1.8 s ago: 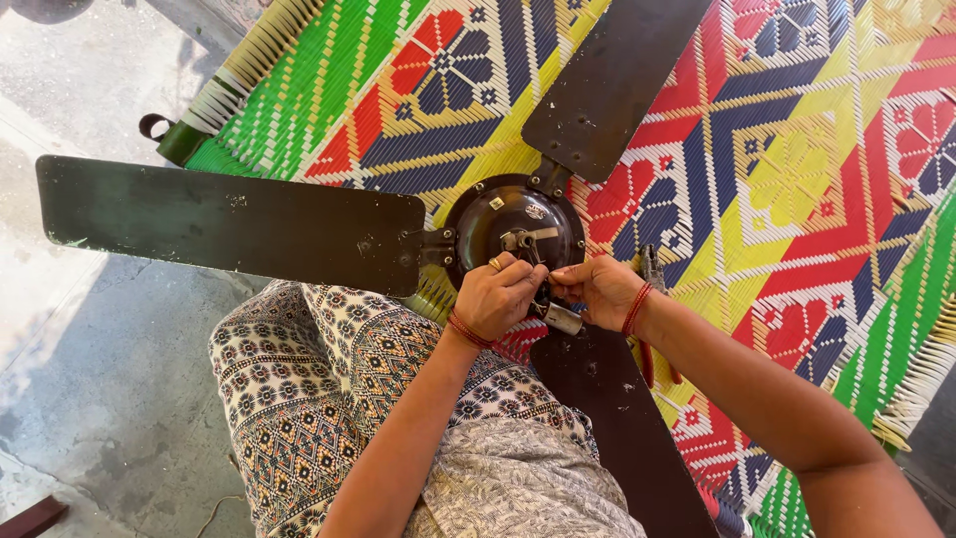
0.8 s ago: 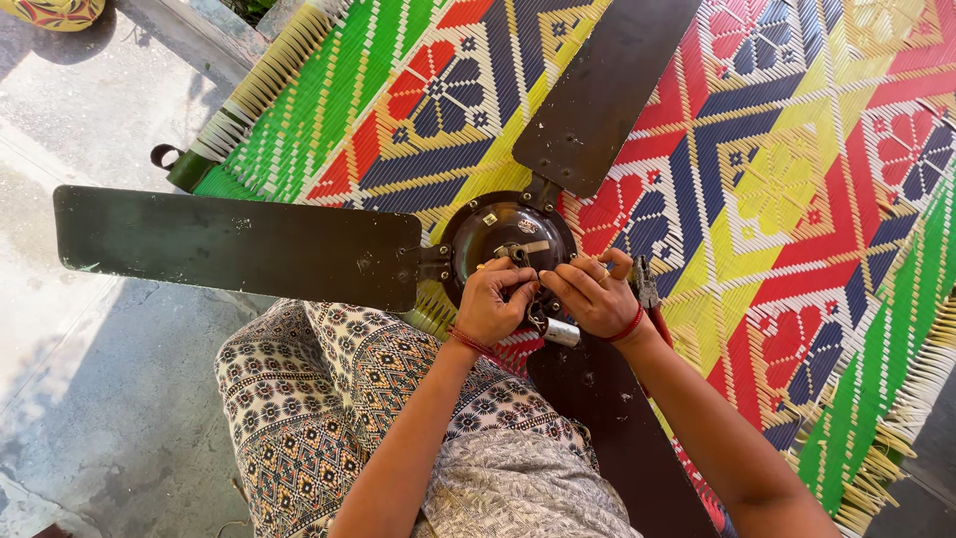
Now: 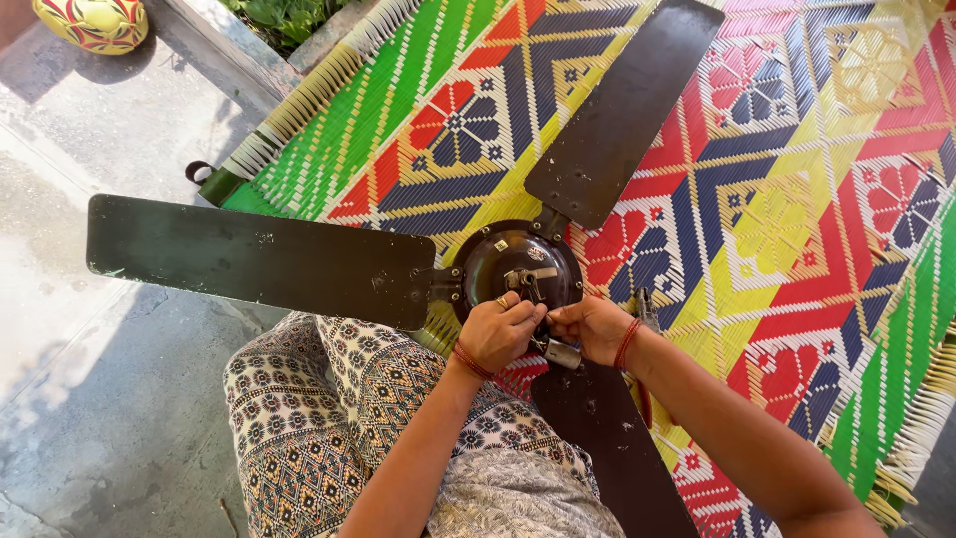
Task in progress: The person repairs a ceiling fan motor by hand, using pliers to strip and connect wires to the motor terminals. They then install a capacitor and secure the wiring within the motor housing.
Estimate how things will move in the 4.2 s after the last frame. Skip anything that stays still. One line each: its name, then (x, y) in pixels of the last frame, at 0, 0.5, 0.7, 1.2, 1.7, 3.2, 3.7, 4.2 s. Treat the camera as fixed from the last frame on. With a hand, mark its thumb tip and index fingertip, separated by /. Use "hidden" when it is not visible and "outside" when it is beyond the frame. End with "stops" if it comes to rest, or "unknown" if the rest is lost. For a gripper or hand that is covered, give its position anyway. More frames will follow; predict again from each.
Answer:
right hand: (559, 313)/(553, 319) (569, 312)/(573, 306) (559, 319)/(554, 305) (558, 311)/(550, 301) (557, 311)/(559, 304) (554, 309)/(556, 301) (559, 304)/(560, 300) (573, 316)/(571, 305)

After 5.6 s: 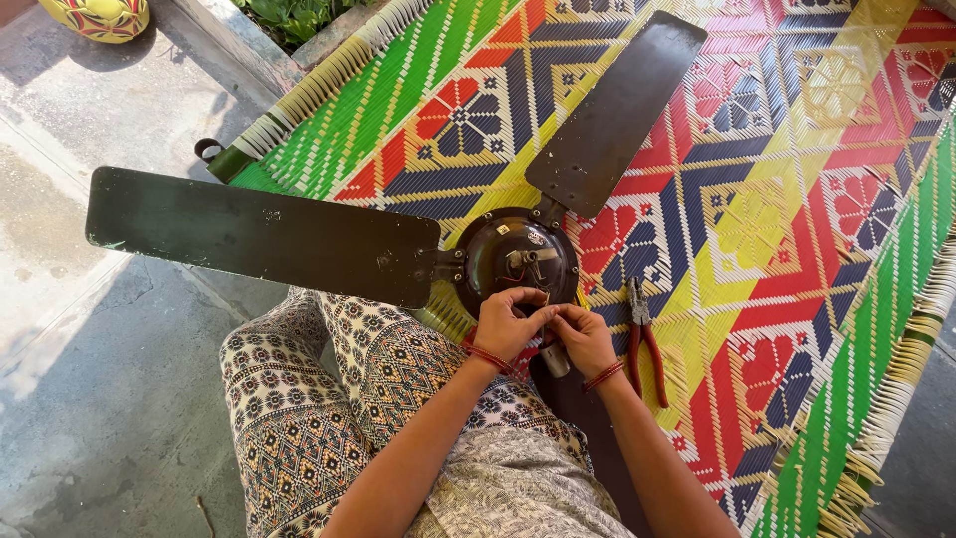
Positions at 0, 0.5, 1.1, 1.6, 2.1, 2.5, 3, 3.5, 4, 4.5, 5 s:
silver cylindrical capacitor: (556, 360) (548, 355) (553, 358) (553, 360) (550, 364) (546, 368) (533, 344) (478, 298) (513, 317) hidden hidden
left hand: (549, 310)/(542, 299) (543, 299)/(544, 294) (546, 301)/(545, 298) (545, 315)/(552, 303) (536, 304)/(541, 299) (534, 308)/(541, 307) (552, 302)/(554, 301) (494, 295)/(498, 283) (529, 312)/(522, 304) (533, 329)/(531, 314) (524, 326)/(541, 318)
right hand: (551, 315)/(543, 314) (559, 314)/(555, 306) (566, 324)/(561, 319) (562, 324)/(563, 307) (563, 322)/(551, 312) (563, 322)/(554, 325) (567, 331)/(565, 330) (575, 315)/(576, 307) (550, 327)/(544, 307) (564, 314)/(557, 297) (556, 329)/(554, 320)

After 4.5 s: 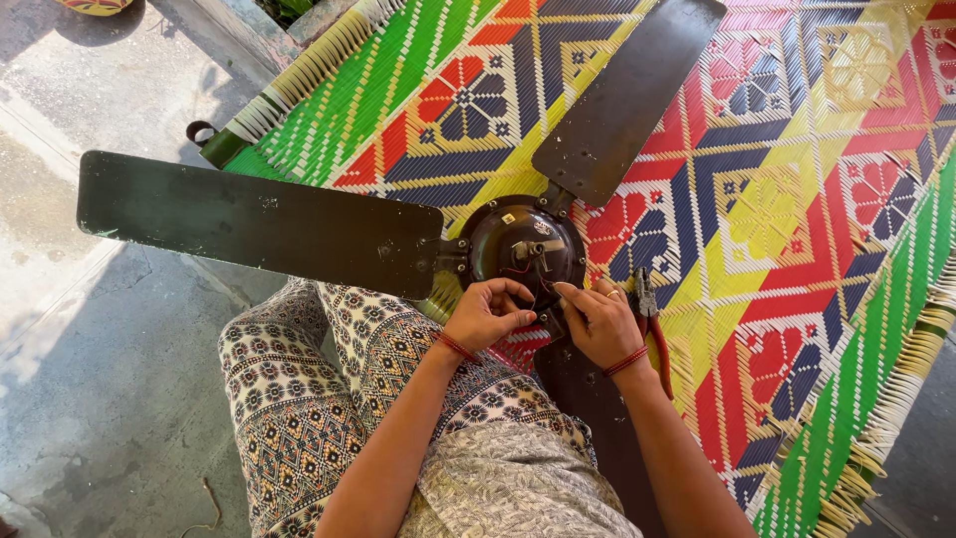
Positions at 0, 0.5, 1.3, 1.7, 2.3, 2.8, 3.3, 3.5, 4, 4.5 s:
thin fan motor wires: (544, 284) (547, 286) (551, 293) (551, 293) (551, 294) (554, 294) (553, 294) (555, 295) stops
left hand: (532, 316)/(530, 300) (523, 313)/(541, 305) (544, 307)/(548, 297) (553, 305)/(557, 292) (541, 291)/(546, 282) (541, 300)/(552, 291) (548, 304)/(552, 279) (552, 307)/(556, 296) stops
right hand: (564, 301)/(557, 284) (556, 317)/(554, 307) (562, 311)/(568, 302) stops

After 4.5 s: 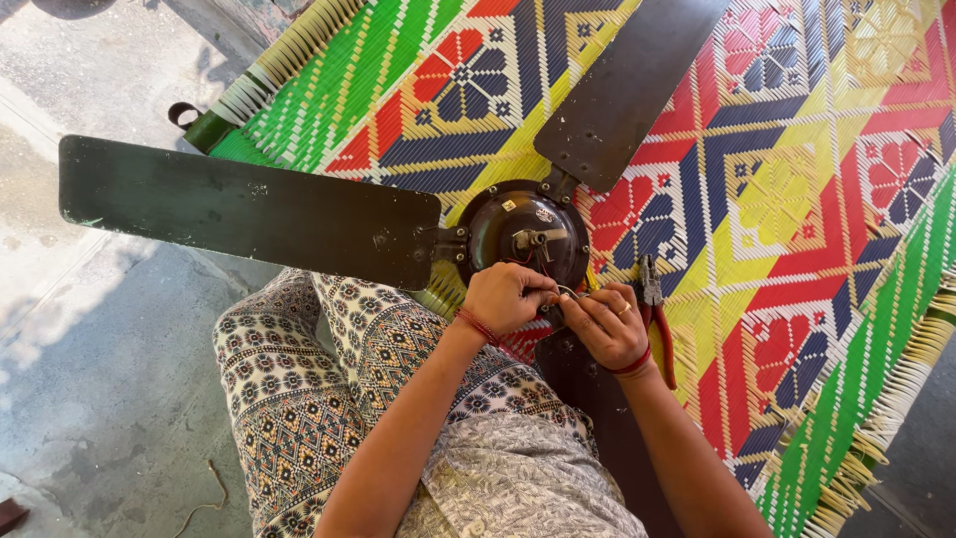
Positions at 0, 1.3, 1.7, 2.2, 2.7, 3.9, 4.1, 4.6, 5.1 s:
left hand: (553, 294)/(553, 288) (553, 302)/(564, 293) (559, 295)/(560, 287) (548, 297)/(557, 288) (550, 313)/(564, 298) (561, 296)/(563, 288) (562, 296)/(569, 281) (554, 281)/(554, 274) (558, 294)/(559, 293)
right hand: (567, 302)/(564, 294) (576, 298)/(569, 302) (570, 305)/(570, 289) (572, 299)/(572, 293) (572, 293)/(571, 307) (574, 291)/(571, 283) (578, 283)/(570, 289) (574, 288)/(564, 289) (572, 291)/(562, 292)

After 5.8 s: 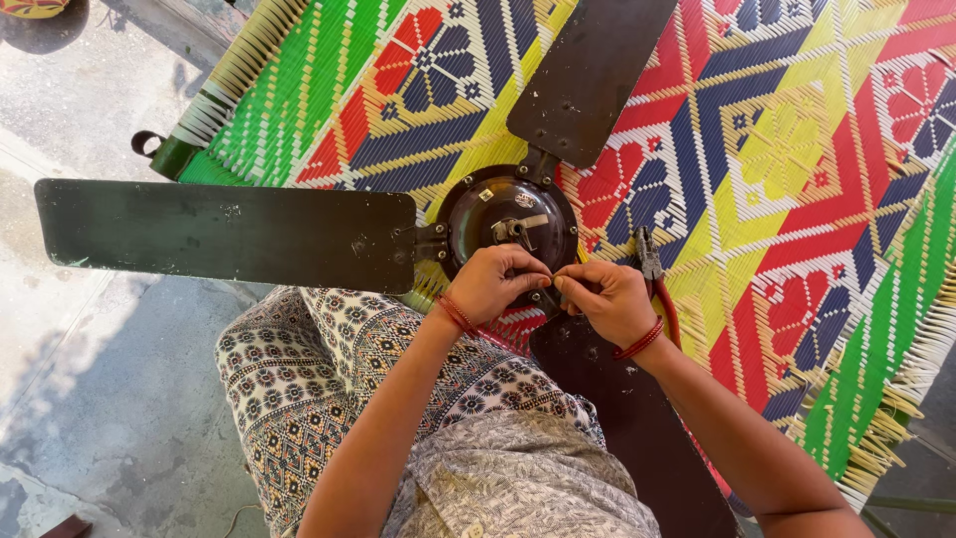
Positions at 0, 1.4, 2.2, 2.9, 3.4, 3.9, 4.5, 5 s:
silver cylindrical capacitor: (569, 305) (559, 313) (558, 307) (562, 308) (569, 314) (558, 321) stops

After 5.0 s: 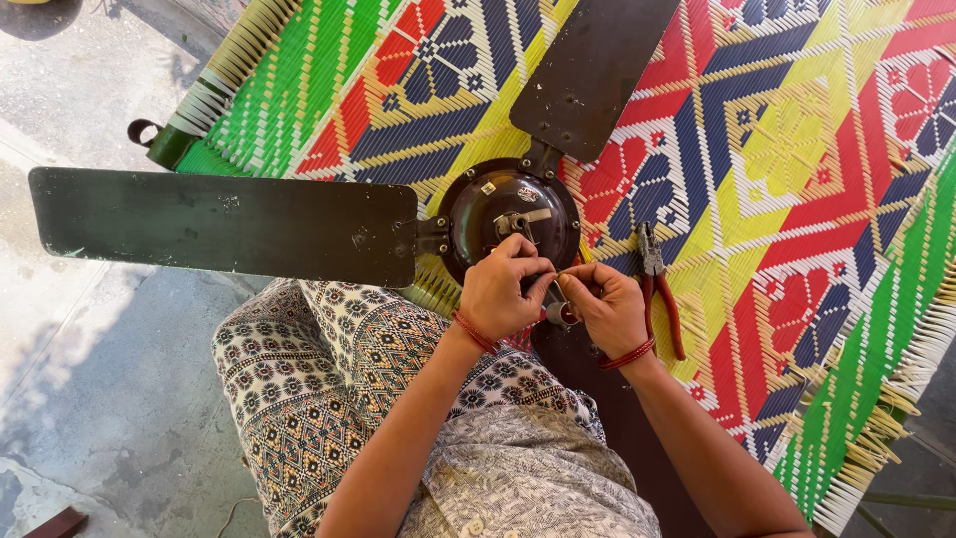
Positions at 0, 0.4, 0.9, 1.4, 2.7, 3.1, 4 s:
silver cylindrical capacitor: (562, 312) (562, 314) (566, 307) (571, 300) (586, 282) (576, 260) (540, 228)
thin fan motor wires: (553, 276) (554, 275) (553, 273) (551, 271) (536, 266) (525, 258) (517, 267)
left hand: (552, 279)/(550, 267) (552, 280)/(551, 269) (549, 278)/(546, 269) (548, 277)/(547, 265) (520, 268)/(526, 270) (493, 254)/(499, 259) (526, 200)/(531, 189)
right hand: (566, 277)/(562, 278) (566, 276)/(563, 277) (563, 282)/(567, 269) (558, 269)/(553, 271) (568, 300)/(558, 277) (571, 282)/(559, 271) (533, 249)/(554, 238)

